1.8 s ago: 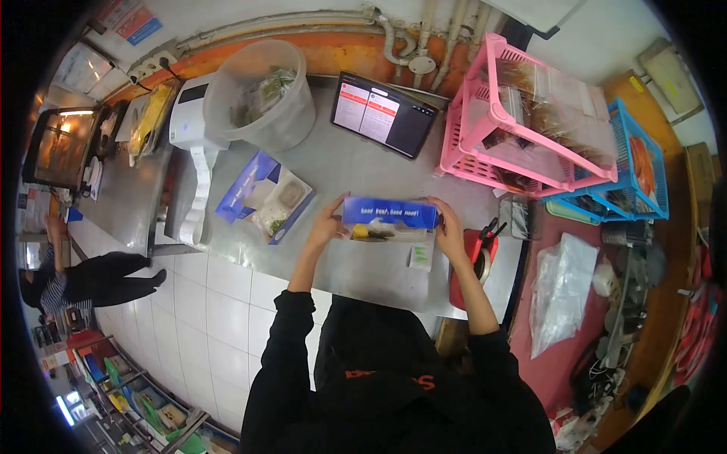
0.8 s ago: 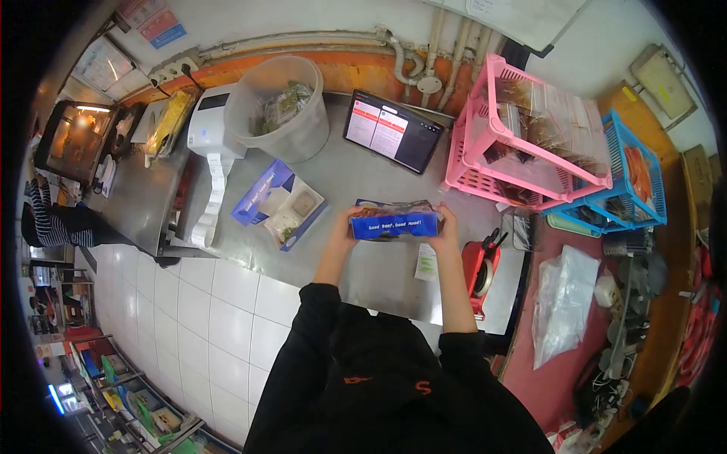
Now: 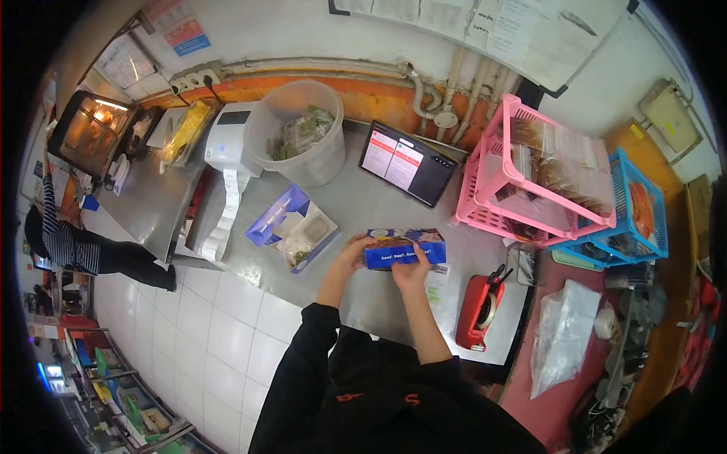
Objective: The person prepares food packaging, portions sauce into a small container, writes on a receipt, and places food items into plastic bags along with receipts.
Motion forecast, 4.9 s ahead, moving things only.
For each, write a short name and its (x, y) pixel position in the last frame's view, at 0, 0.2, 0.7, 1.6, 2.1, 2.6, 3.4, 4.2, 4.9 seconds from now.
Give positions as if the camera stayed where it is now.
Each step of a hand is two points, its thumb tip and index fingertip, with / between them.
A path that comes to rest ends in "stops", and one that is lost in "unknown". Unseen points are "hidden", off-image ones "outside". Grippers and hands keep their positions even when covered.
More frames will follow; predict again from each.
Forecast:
blue printed food box: (404, 249) (403, 248) (404, 247) (419, 245) (418, 249) (413, 250) (411, 246) stops
left hand: (374, 237)/(372, 233) (375, 242)/(366, 233) (375, 247)/(366, 235) (405, 263)/(420, 236) (402, 264)/(422, 239) (408, 265)/(409, 233) (404, 261)/(417, 226) stops
right hand: (417, 241)/(413, 234) (440, 245)/(434, 236) (439, 240)/(436, 242) (401, 283)/(411, 270) (405, 288)/(414, 270) (397, 288)/(416, 272) (405, 263)/(413, 254) stops

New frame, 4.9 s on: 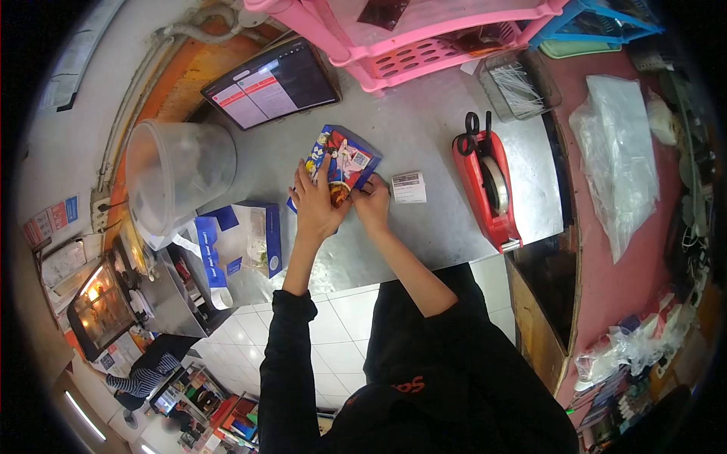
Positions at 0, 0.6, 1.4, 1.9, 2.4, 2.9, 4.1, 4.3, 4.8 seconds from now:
blue printed food box: (239, 242) (239, 242) (239, 242) (234, 241) (245, 240) (250, 260) (253, 248) (265, 237) (268, 243)
left hand: (348, 197)/(326, 152) (347, 198)/(326, 154) (338, 230)/(310, 190) (237, 260)/(217, 272) (221, 263)/(210, 253) (209, 270)/(219, 260) (236, 270)/(229, 258) (242, 266)/(233, 255) (245, 261)/(242, 254)
right hand: (352, 185)/(356, 173) (355, 190)/(355, 172) (352, 182)/(365, 183) (223, 231)/(207, 211) (247, 217)/(229, 202) (261, 250)/(239, 239) (228, 222)/(245, 224) (261, 221)/(282, 199) (268, 231)/(280, 227)

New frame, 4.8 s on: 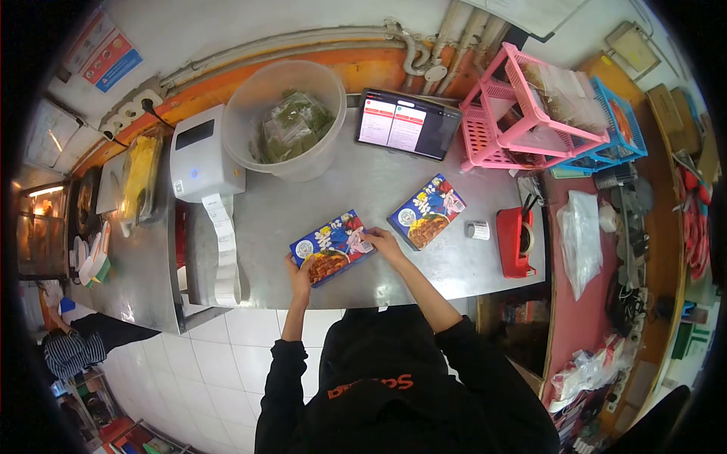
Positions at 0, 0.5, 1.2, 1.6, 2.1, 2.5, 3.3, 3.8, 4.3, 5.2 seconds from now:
blue printed food box: (332, 246) (351, 247) stops
left hand: (310, 253)/(297, 248) (327, 253)/(317, 250) (356, 248)/(340, 212) (356, 251)/(338, 213) (362, 256)/(345, 216) (368, 259)/(350, 220) (367, 259)/(363, 217) stops
right hand: (360, 230)/(361, 234) (374, 250)/(385, 224) (371, 243)/(377, 227) (367, 248)/(373, 229) (367, 253)/(371, 240) (371, 255)/(374, 243) (374, 258)/(377, 243) (370, 259)/(371, 244) (367, 255)/(377, 241) (370, 258)/(377, 239)

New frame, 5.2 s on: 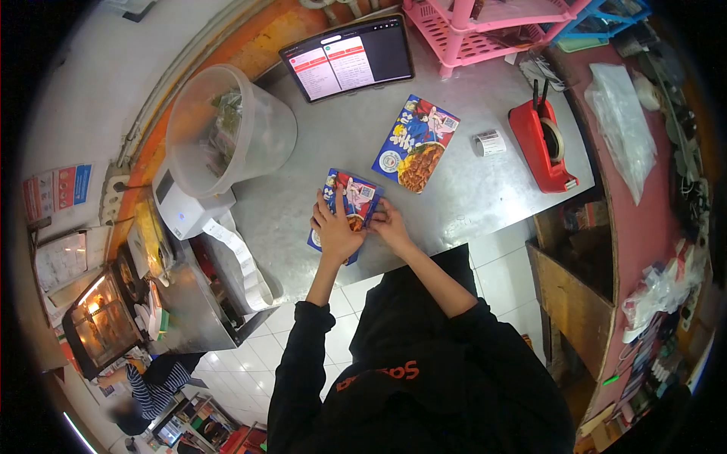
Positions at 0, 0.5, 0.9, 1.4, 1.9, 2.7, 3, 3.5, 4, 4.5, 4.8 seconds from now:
blue printed food box: (346, 212) (346, 208) (350, 213) (418, 139) (419, 136) (413, 138) stops
white receipt with green marks: (490, 142) (490, 142) (490, 142) (483, 75) (478, 73) (452, 136) (436, 114) stops
left hand: (363, 226)/(338, 184) (362, 220)/(333, 185) (337, 224)/(331, 197) (408, 141)/(388, 114) (406, 149)/(390, 132) (445, 122)/(430, 107) (437, 118)/(430, 98) (441, 119)/(416, 97) (446, 123)/(412, 95) (451, 124)/(415, 95) (444, 127)/(433, 104)
right hand: (369, 220)/(372, 195) (364, 216)/(371, 195) (370, 214)/(376, 185) (486, 73)/(481, 56) (475, 78)/(481, 59) (469, 135)/(473, 138) (458, 123)/(468, 111) (565, 175)/(561, 180) (506, 171)/(508, 184) (445, 104)/(456, 118) (558, 133)/(559, 132)

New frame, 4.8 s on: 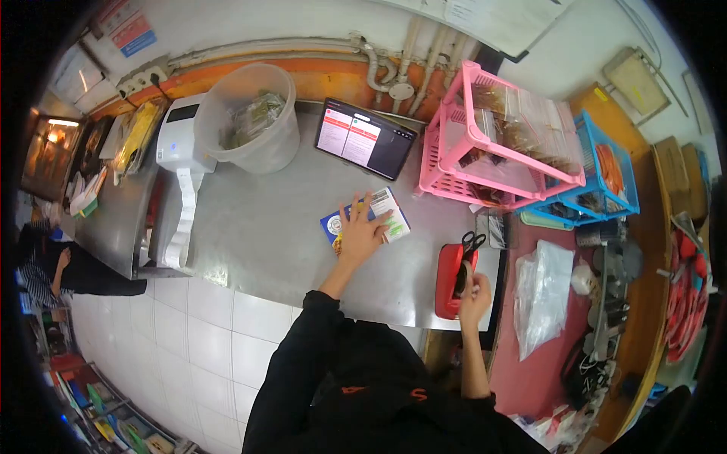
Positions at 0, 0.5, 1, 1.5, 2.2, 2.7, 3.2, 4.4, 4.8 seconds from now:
white receipt with green marks: (390, 215) (390, 215) (380, 200) (392, 216) stops
clear plastic bag: hidden hidden hidden hidden (553, 310) (548, 310) (582, 336) (541, 298) (568, 312)
small beige packet: (584, 279) (584, 279) (584, 279) (584, 279) (584, 279) (584, 279) (584, 279) (600, 258) (601, 254)
left hand: (388, 227)/(391, 208) (385, 230)/(386, 209) (386, 237)/(376, 203) (380, 225)/(384, 214) (537, 286)/(547, 278) (535, 289)/(546, 282) (530, 288)/(538, 276) (538, 316)/(536, 312) (565, 313)/(565, 315)
right hand: (468, 274)/(469, 274) (456, 334)/(454, 334) (375, 218)/(392, 210) (556, 282)/(553, 282) (593, 294)/(594, 290) (569, 290)/(569, 287) (632, 338)/(633, 340) (599, 260)/(605, 258) (595, 307)/(606, 280)

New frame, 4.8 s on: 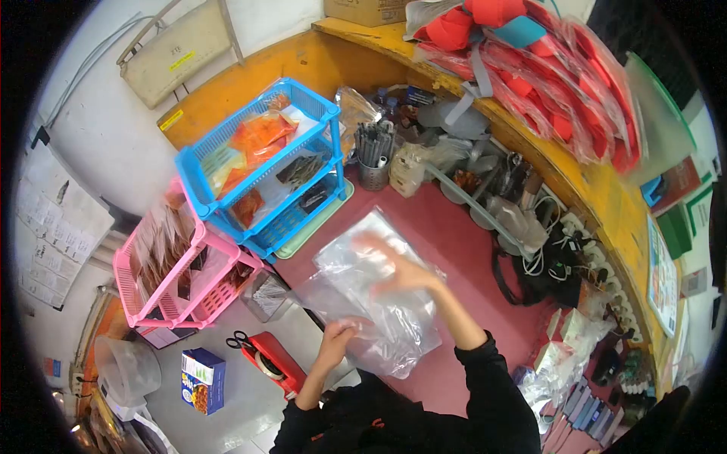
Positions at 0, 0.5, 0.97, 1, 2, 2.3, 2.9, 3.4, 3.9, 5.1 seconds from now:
blue printed food box: (220, 386) (220, 386) hidden hidden hidden hidden hidden (200, 429) outside (200, 427)
blue printed food box: (201, 380) (201, 380) (201, 380) (201, 380) (201, 380) (200, 381) (207, 405) (207, 419) (221, 444) (182, 405)
white receipt with green marks: (198, 370) (198, 370) (198, 370) (198, 370) (198, 370) (202, 363) (220, 407) (223, 435) (230, 448) (200, 418)
clear plastic bag: (366, 316) (293, 360) (219, 415) (214, 418) outside outside (217, 451) (183, 451) (159, 437) (163, 402)
left hand: (358, 323)/(366, 320) (229, 390)/(245, 381) (211, 414)/(216, 407) (214, 416)/(214, 412) outside outside/(185, 450) (210, 417)/(209, 411) (193, 433)/(178, 425) (175, 435)/(143, 408) (193, 449)/(192, 445)
right hand: (374, 291)/(360, 245) (314, 309)/(319, 301) (209, 385)/(200, 378) (201, 384)/(189, 378) (222, 414)/(212, 404) (192, 360)/(197, 345) (192, 404)/(197, 391) (213, 411)/(219, 408) (201, 413)/(199, 414) (188, 396)/(183, 389)

